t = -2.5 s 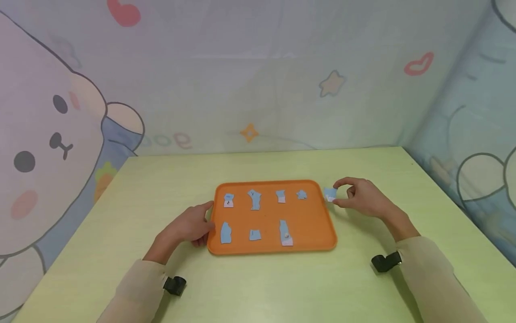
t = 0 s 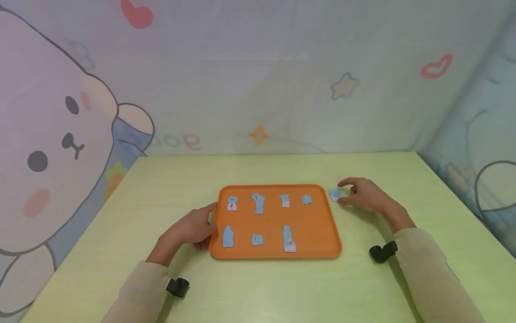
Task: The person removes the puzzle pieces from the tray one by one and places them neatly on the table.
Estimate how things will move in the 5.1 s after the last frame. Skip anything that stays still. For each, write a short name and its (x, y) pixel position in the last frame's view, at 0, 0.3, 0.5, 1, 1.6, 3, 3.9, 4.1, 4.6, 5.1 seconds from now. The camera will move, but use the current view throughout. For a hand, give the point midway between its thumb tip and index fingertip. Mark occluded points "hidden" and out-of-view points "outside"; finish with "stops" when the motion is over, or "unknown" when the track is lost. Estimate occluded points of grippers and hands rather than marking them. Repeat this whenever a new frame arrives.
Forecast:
long blue and white puzzle piece: (289, 239) (289, 239) (289, 239) (289, 239) (289, 239) (289, 238) (292, 228) (296, 224) (303, 219) (312, 212)
right hand: (331, 193) (328, 189) (319, 193) (298, 217) (285, 234) (285, 234) (288, 225) (291, 221) (299, 216) (309, 209)

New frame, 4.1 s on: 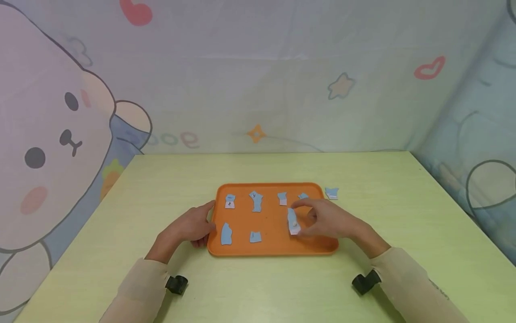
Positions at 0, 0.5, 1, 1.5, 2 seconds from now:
long blue and white puzzle piece: (293, 222) (300, 217) (309, 210) (322, 204) (332, 200)
right hand: (289, 219) (296, 213) (306, 207) (318, 201) (327, 198)

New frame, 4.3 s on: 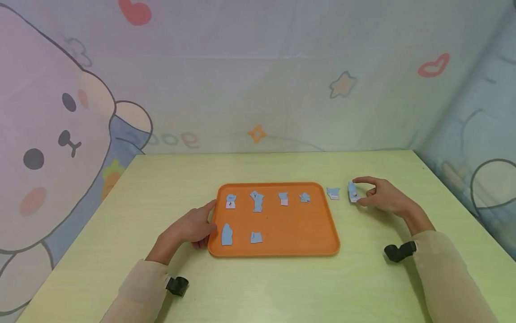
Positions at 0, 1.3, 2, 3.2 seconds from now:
right hand: (347, 191) (348, 191) (347, 186) (319, 189)

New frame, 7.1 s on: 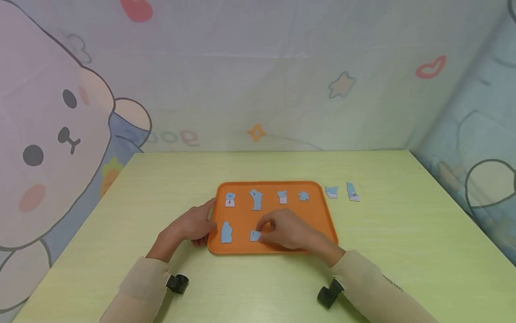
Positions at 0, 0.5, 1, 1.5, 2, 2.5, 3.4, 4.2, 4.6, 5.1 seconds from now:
small square blue puzzle piece: (256, 236) (256, 234) (262, 224) (273, 216) (285, 210) (302, 202) (323, 198) (331, 195) (338, 195) (349, 192)
right hand: (256, 231) (257, 228) (262, 220) (272, 213) (284, 208) (299, 201) (319, 197) (328, 195) (334, 194) (343, 191)

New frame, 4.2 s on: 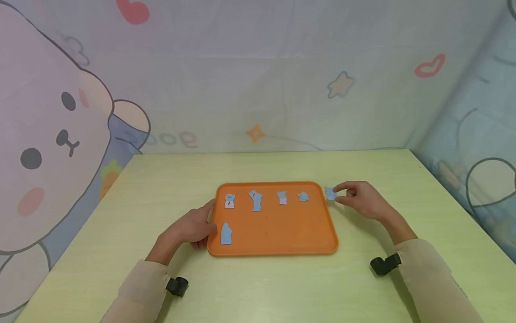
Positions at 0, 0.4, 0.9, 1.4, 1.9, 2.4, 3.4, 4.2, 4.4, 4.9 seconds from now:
small square blue puzzle piece: (331, 195) (338, 195) (349, 192) (356, 190) (363, 190) stops
right hand: (328, 195) (334, 194) (343, 191) (352, 190) (358, 190) (361, 189) (362, 189) (357, 184) (352, 181) (337, 182)

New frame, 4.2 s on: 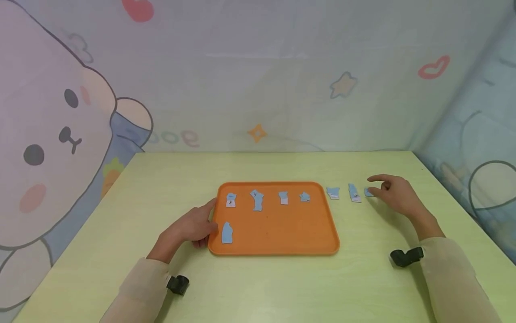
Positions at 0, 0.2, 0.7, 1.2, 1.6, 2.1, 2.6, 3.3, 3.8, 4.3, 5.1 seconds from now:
right hand: (359, 185) (353, 182) (339, 183) (321, 191) (308, 195) (293, 202) (275, 208) (260, 214) (250, 217) (243, 222) (235, 229)

